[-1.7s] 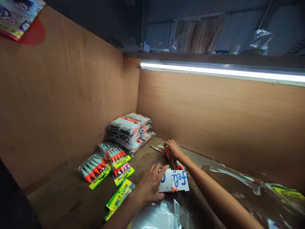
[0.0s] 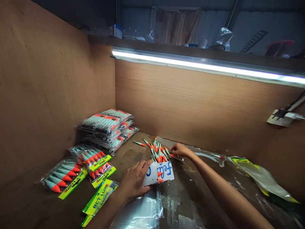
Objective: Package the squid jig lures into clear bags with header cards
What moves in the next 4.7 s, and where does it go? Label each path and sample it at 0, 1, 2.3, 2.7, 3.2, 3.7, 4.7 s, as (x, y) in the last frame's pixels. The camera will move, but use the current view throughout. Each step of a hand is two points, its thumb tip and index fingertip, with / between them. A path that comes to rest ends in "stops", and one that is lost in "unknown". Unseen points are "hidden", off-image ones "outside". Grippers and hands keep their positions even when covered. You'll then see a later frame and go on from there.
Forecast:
white card sleeve with blue lettering: (159, 173) (154, 176) (158, 172) (153, 174) (157, 175) (149, 159) (151, 165)
orange and white squid jig: (160, 181) (163, 185) (160, 181) (161, 181) (159, 184) (151, 165) (154, 171)
orange and white squid jig: (160, 175) (163, 180) (160, 176) (161, 177) (159, 179) (151, 162) (154, 168)
orange and white squid jig: (176, 157) (163, 174) (159, 172) (161, 173) (159, 175) (150, 159) (153, 164)
orange and white squid jig: hidden hidden (169, 160) (160, 167) (158, 170) (149, 155) (153, 161)
left hand: (148, 187)/(153, 162) (152, 191)/(157, 164) (150, 187)/(154, 161) (151, 188)/(154, 161) (148, 190)/(153, 163) (142, 172)/(143, 151) (143, 177)/(147, 154)
right hand: (171, 150)/(171, 148) (163, 172)/(162, 173) (175, 161)/(176, 158) (162, 167)/(162, 169) (161, 148)/(164, 151) unknown

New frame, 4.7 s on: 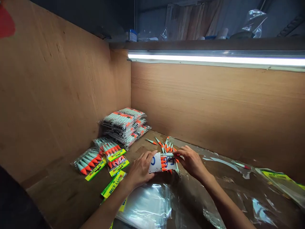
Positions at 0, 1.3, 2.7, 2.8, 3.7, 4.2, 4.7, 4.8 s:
white card sleeve with blue lettering: (161, 163) (163, 160) (204, 218) (203, 216) (197, 210) (190, 195) (191, 200) (190, 200)
clear bag with yellow header card: (143, 202) (143, 202) (143, 202) (143, 202) (140, 187) (142, 193) stops
orange and white squid jig: (164, 169) (169, 156) (197, 199) (198, 199) (196, 199) (189, 184) (189, 188) (188, 187)
orange and white squid jig: (163, 166) (166, 155) (196, 205) (197, 205) (195, 204) (189, 189) (189, 194) (188, 193)
orange and white squid jig: (163, 162) (163, 154) (195, 209) (196, 209) (194, 210) (189, 194) (189, 199) (189, 199)
orange and white squid jig: (163, 159) (160, 153) (194, 214) (195, 214) (193, 214) (188, 200) (189, 206) (189, 205)
orange and white squid jig: (169, 155) (157, 152) (193, 219) (194, 220) (192, 220) (188, 205) (190, 211) (190, 211)
left hand: (153, 173)/(158, 151) (162, 164)/(162, 161) (146, 182)/(145, 179) (147, 178)/(145, 177) (153, 164)/(152, 172) (161, 183)/(157, 187) (162, 186)/(158, 190) (162, 186)/(159, 190)
right hand: (176, 156)/(173, 155) (174, 151)/(176, 143) (206, 200)/(197, 184) (198, 193)/(192, 178) (209, 228)/(197, 189) (206, 212)/(193, 184) (212, 218)/(195, 194) (211, 216)/(195, 194)

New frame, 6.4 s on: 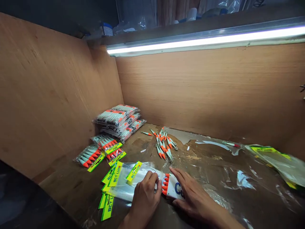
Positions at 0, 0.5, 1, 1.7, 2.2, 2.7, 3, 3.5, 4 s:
white card sleeve with blue lettering: (173, 187) (170, 186) (174, 184) (166, 148) (141, 143) (142, 140) (160, 161) (185, 135) (206, 149)
clear bag with yellow header card: (143, 176) (144, 178) (149, 177) (158, 169) (151, 155) (150, 152) (164, 194) (165, 190) (166, 191)
orange and white squid jig: (167, 176) (167, 176) (167, 172) hidden hidden hidden (172, 188) (170, 183) (172, 186)
orange and white squid jig: (166, 179) (166, 180) (166, 176) hidden hidden hidden (168, 189) (167, 184) (169, 187)
orange and white squid jig: (166, 184) (166, 182) (165, 180) hidden hidden hidden (164, 191) (163, 185) (165, 186)
orange and white squid jig: (165, 188) (165, 187) (165, 185) hidden hidden hidden (160, 192) (160, 185) (161, 187)
orange and white squid jig: (164, 193) (164, 192) (164, 191) hidden hidden hidden (157, 193) (157, 186) (158, 187)
left hand: (157, 180)/(159, 185) (168, 209)/(173, 192) (167, 207)/(167, 166) (173, 167)/(170, 149) (147, 153)/(146, 138) (149, 153)/(147, 134) (151, 157)/(169, 153) (149, 145)/(171, 150) (152, 145)/(168, 145)
right hand: (181, 203)/(172, 170) (180, 205)/(170, 183) (179, 200)/(173, 180) (193, 174)/(205, 145) (198, 162)/(204, 139) (196, 161)/(200, 140) (183, 162)/(184, 142) (196, 130)/(199, 120) (169, 177)/(171, 180)

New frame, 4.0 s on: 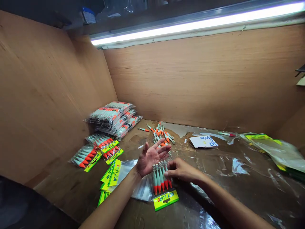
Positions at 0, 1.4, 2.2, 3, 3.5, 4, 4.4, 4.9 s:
white card sleeve with blue lettering: (203, 142) (203, 142) (203, 142) (203, 142) (203, 142) (203, 142) (204, 141) (188, 141)
clear bag with yellow header card: (163, 184) (170, 171) (171, 178) (173, 189) (174, 194) (173, 194) (164, 183) (95, 140)
orange and white squid jig: (169, 179) (176, 167) (178, 174) (180, 185) (180, 189) (180, 189) (172, 178) hidden
orange and white squid jig: (166, 180) (173, 167) (175, 174) (176, 184) (176, 188) (177, 188) (168, 179) hidden
orange and white squid jig: (162, 180) (169, 168) (171, 174) (173, 184) (173, 188) (173, 187) (164, 180) hidden
orange and white squid jig: (159, 181) (166, 168) (168, 174) (169, 184) (169, 188) (169, 188) (160, 182) hidden
orange and white squid jig: (155, 181) (163, 170) (165, 174) (166, 184) (165, 188) (165, 188) (156, 184) hidden
left hand: (148, 140)/(164, 139) (160, 147)/(167, 147) (169, 156)/(169, 158) (173, 179)/(175, 160) (172, 183)/(176, 170) (172, 179)/(173, 160) (160, 171)/(157, 162) (117, 149)/(114, 139)
right hand: (166, 171)/(169, 173) (197, 125)/(193, 127) (174, 155)/(175, 158) (181, 165)/(178, 166) (185, 174)/(178, 173) (189, 171)/(184, 166) (191, 152)/(190, 142) (194, 138)/(193, 136)

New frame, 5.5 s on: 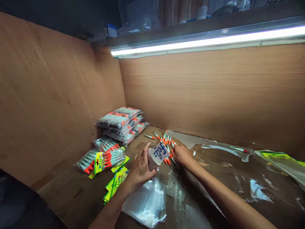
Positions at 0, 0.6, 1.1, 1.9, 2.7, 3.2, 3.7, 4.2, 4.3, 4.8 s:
white card sleeve with blue lettering: (158, 155) (161, 157) (164, 168) (160, 168) (160, 168) (160, 168) (160, 168) (160, 168) (160, 168) (164, 165)
orange and white squid jig: hidden (183, 149) (174, 162) (169, 181) (171, 184) (166, 161) (164, 157) (174, 147) (187, 136) (176, 165)
orange and white squid jig: hidden hidden (170, 166) (163, 186) (164, 188) (159, 161) (159, 157) (163, 164) (171, 177) (191, 202)
left hand: (154, 167)/(150, 144) (154, 169)/(156, 149) (163, 165)/(164, 159) (169, 175)/(163, 184) (169, 177)/(167, 187) (165, 167)/(167, 162) (163, 164)/(164, 161) (170, 171)/(169, 173) (175, 178)/(173, 177) (159, 180)/(159, 157)
right hand: (173, 151)/(174, 151) (190, 146)/(188, 146) (179, 159)/(178, 159) (173, 173)/(173, 176) (176, 177)/(175, 179) (173, 158)/(170, 160) (165, 166)/(164, 167) (175, 153)/(175, 154) (185, 144)/(184, 144) (183, 163)/(181, 165)

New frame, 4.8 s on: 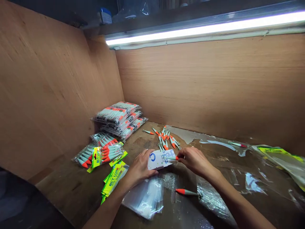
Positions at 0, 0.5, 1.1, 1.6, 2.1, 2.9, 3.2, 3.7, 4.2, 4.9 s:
white card sleeve with blue lettering: (161, 159) (162, 159) (161, 155) (158, 159) (151, 151) (147, 153) (149, 151) (149, 150) (146, 151) (150, 150)
orange and white squid jig: (173, 159) (167, 165) (163, 162) (166, 168) (158, 158) stops
orange and white squid jig: (187, 192) (187, 192) (180, 152) (167, 163) (157, 155) stops
orange and white squid jig: hidden hidden hidden hidden (170, 140) (161, 151) (157, 152) stops
orange and white squid jig: hidden hidden hidden hidden hidden hidden hidden (172, 126) (159, 145) (156, 148)
left hand: (157, 174)/(156, 152) (158, 170)/(159, 150) (155, 166)/(155, 146) (157, 170)/(160, 151) (148, 162)/(150, 144) stops
right hand: (180, 158)/(178, 159) (169, 167)/(170, 167) (181, 156)/(177, 153) (167, 165)/(166, 164) (171, 143)/(173, 143) (163, 152)/(163, 152) (165, 138)/(164, 138) (176, 129)/(174, 126) (160, 146)/(159, 145) (177, 140)/(174, 136)

